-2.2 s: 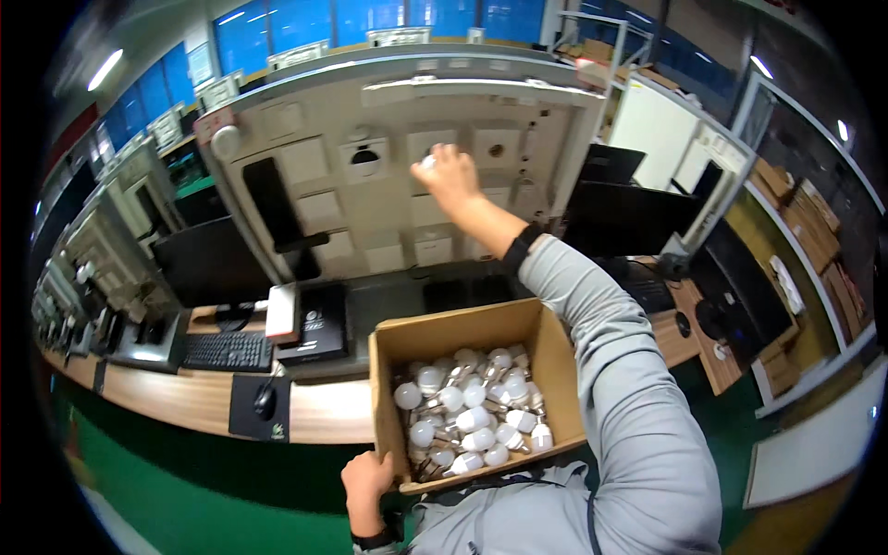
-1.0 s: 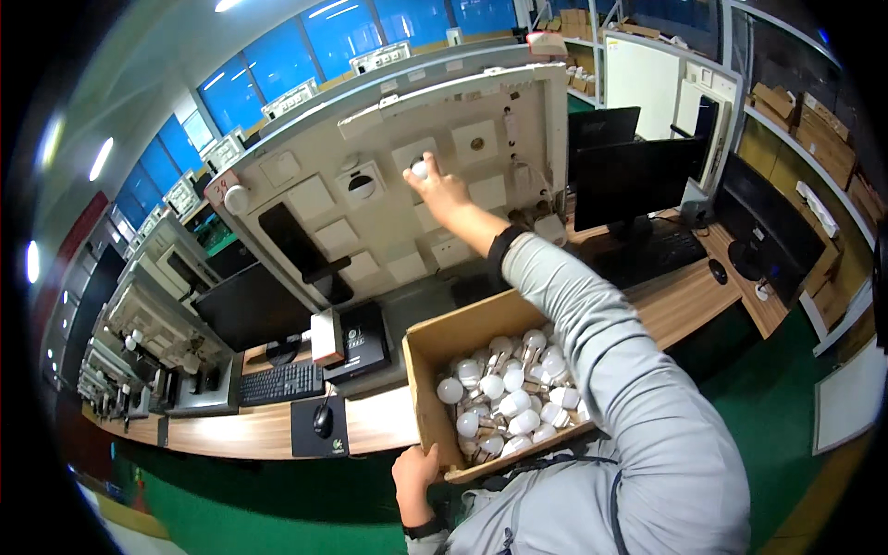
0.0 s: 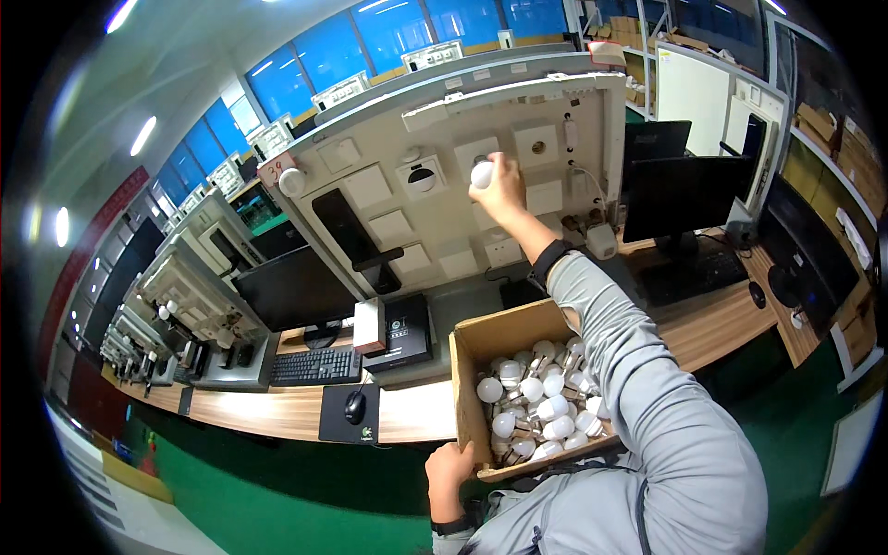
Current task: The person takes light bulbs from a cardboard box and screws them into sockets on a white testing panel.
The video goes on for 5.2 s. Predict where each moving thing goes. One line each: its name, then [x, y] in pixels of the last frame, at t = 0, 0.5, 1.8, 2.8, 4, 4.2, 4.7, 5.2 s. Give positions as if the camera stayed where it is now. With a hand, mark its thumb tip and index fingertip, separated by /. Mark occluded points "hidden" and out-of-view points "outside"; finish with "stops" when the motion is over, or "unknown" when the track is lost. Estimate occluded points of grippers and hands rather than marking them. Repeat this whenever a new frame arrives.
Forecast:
cardboard box of light bulbs: [534, 388] [537, 388] [557, 389] [552, 387] [549, 435] [528, 463] [424, 543] [344, 548]
white light bulb: [483, 173] [486, 174] [530, 318] hidden hidden hidden hidden hidden
left hand: [472, 444]/[459, 455] [472, 442]/[458, 454] [473, 446]/[461, 459] [473, 443]/[464, 458] [521, 529]/[516, 542] [520, 549]/outside outside outside
right hand: [476, 185]/[490, 157] [483, 187]/[483, 157] [535, 331]/[522, 302] [619, 313]/[616, 299] [626, 386]/[633, 376] [600, 400]/[608, 388] [474, 486]/[482, 475] [356, 498]/[362, 491]

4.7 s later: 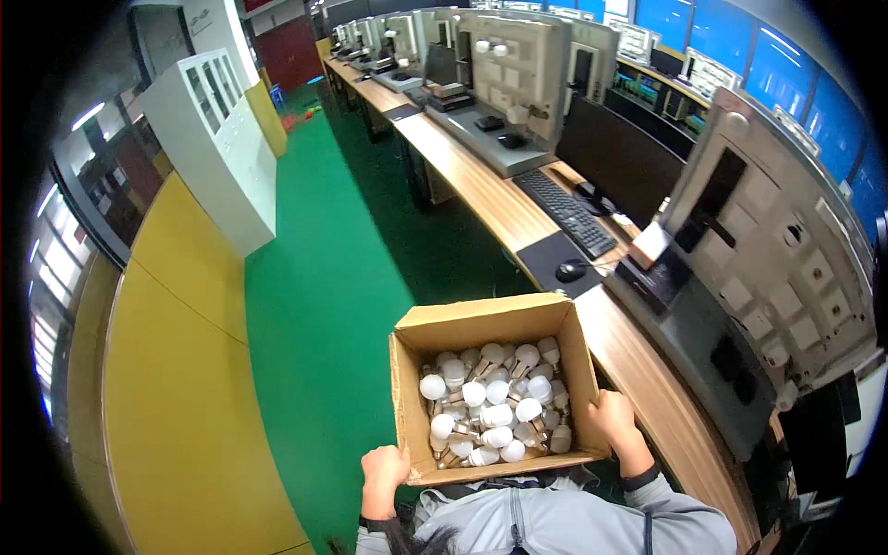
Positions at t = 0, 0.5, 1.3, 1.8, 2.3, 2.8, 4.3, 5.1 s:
cardboard box of light bulbs: [497, 390] [416, 316] [386, 182] [413, 145] [437, 137] [439, 124] [434, 115] [439, 127]
white light bulb: [501, 51] [501, 51] [501, 51] [501, 51] [501, 51] [501, 51] [548, 66] [517, 50]
left hand: [410, 450]/[397, 460] [358, 379]/[350, 395] [330, 212]/[321, 222] [363, 151]/[355, 155] [394, 124]/[388, 128] [407, 113]/[401, 118] stops
right hand: [590, 403]/[600, 404] [494, 304]/[504, 307] [441, 189]/[450, 194] [445, 166]/[452, 173] [457, 139]/[461, 148] [525, 49]/[534, 61] [570, 70]/[571, 77] [536, 56]/[548, 58]

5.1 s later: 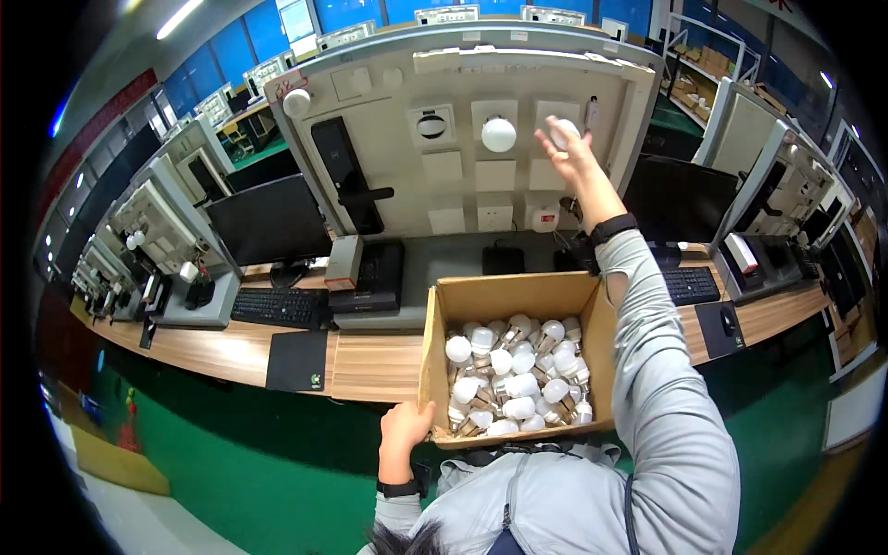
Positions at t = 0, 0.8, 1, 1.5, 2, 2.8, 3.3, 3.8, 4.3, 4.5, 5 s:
white light bulb: [563, 133] [561, 135] [540, 186] [538, 348] hidden hidden hidden hidden hidden hidden hidden
right hand: [563, 123]/[571, 115] [566, 155]/[551, 135] [551, 199]/[534, 177] [545, 351]/[533, 339] [524, 148]/[511, 161] [513, 115]/[499, 124] [508, 115]/[499, 127] [477, 141]/[509, 115] [508, 149]/[484, 129] [496, 153]/[492, 118] [498, 131]/[517, 125]

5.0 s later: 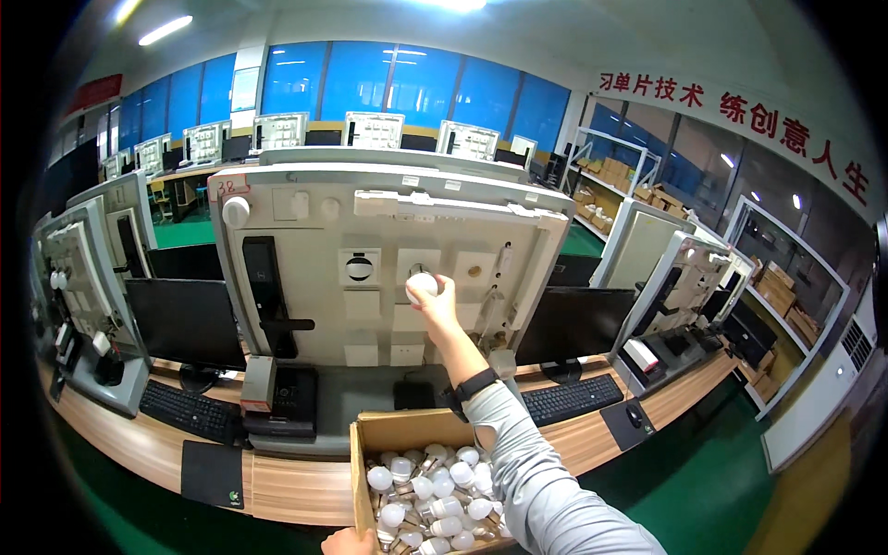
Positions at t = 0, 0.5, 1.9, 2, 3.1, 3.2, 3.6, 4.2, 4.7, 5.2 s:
cardboard box of light bulbs: [433, 486] [435, 483] [438, 484] [437, 485] [444, 484] [444, 481] [440, 480] [439, 483] [434, 495] [338, 548]
white light bulb: [422, 287] [413, 288] [421, 281] [421, 280] [426, 492] [424, 487] hidden hidden hidden hidden
left hand: [375, 530]/[359, 542] [374, 531]/[357, 543] [374, 532]/[358, 544] [374, 532]/[358, 544] [372, 532]/[359, 538] [372, 531]/[359, 536] [374, 531]/[363, 540] [367, 525]/[361, 519] outside outside
right hand: [415, 282]/[431, 274] [413, 301]/[416, 271] [418, 295]/[406, 277] [418, 295]/[407, 278] [449, 500]/[434, 491] [450, 499]/[430, 491] [500, 442]/[492, 422] [538, 489]/[536, 479] [535, 488]/[533, 484] [444, 521]/[446, 512]

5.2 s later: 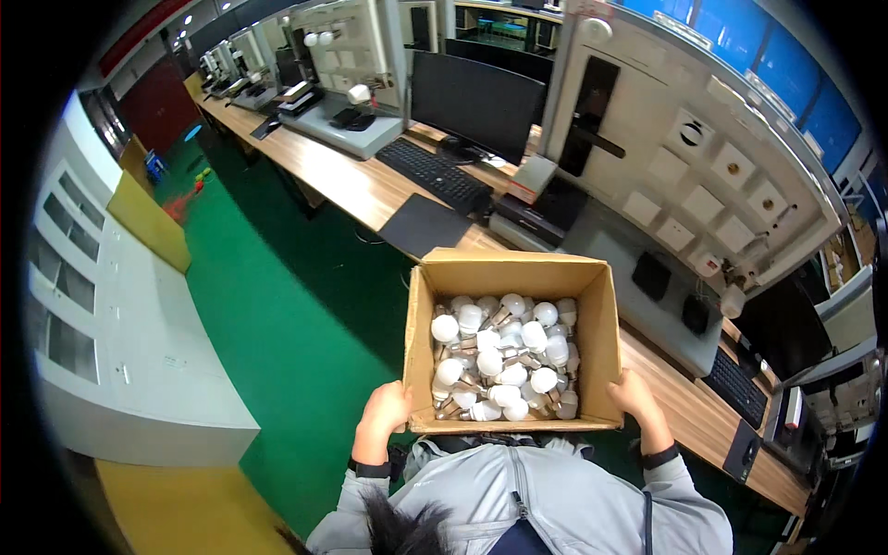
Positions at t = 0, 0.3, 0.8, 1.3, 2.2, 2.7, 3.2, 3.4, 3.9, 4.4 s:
cardboard box of light bulbs: [512, 343] [399, 334] [321, 315] [290, 230] [271, 153] [287, 140] [286, 132] [285, 129] [285, 121] [287, 119]
white light bulb: [326, 37] [326, 37] [326, 37] [326, 37] [326, 37] [326, 37] [326, 37] [326, 37] [371, 32] [365, 31]
left hand: [410, 390]/[404, 396] [324, 406]/[321, 419] [288, 402]/[288, 414] [250, 301]/[250, 316] [229, 173]/[227, 180] [246, 152]/[244, 158] [256, 134]/[253, 139] [258, 132]/[258, 136] stops
right hand: [609, 384]/[612, 379] [512, 351]/[521, 347] [408, 285]/[417, 285] [356, 212]/[366, 212] [297, 169]/[306, 172] [303, 161]/[312, 163] [305, 84]/[316, 85] [323, 44]/[333, 48] [365, 26]/[383, 31] [366, 39]/[367, 28]

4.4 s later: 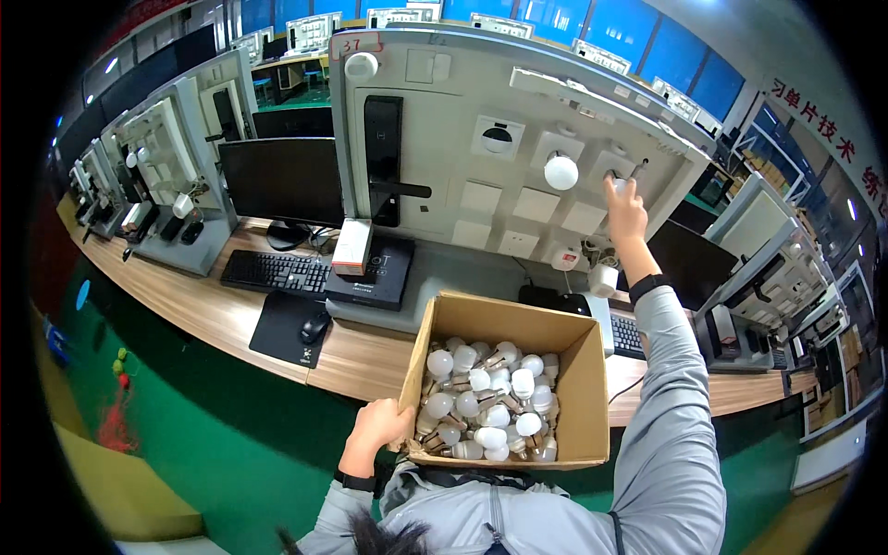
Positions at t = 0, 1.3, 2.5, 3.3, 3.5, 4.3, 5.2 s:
white light bulb: [620, 187] [618, 196] [622, 198] [625, 200] [625, 196] [628, 204] [519, 367]
right hand: [617, 204]/[612, 177] [612, 200]/[617, 179] [622, 211]/[621, 183] [624, 212]/[621, 189] [627, 214]/[615, 194] [619, 209]/[641, 188] [530, 384]/[517, 360]

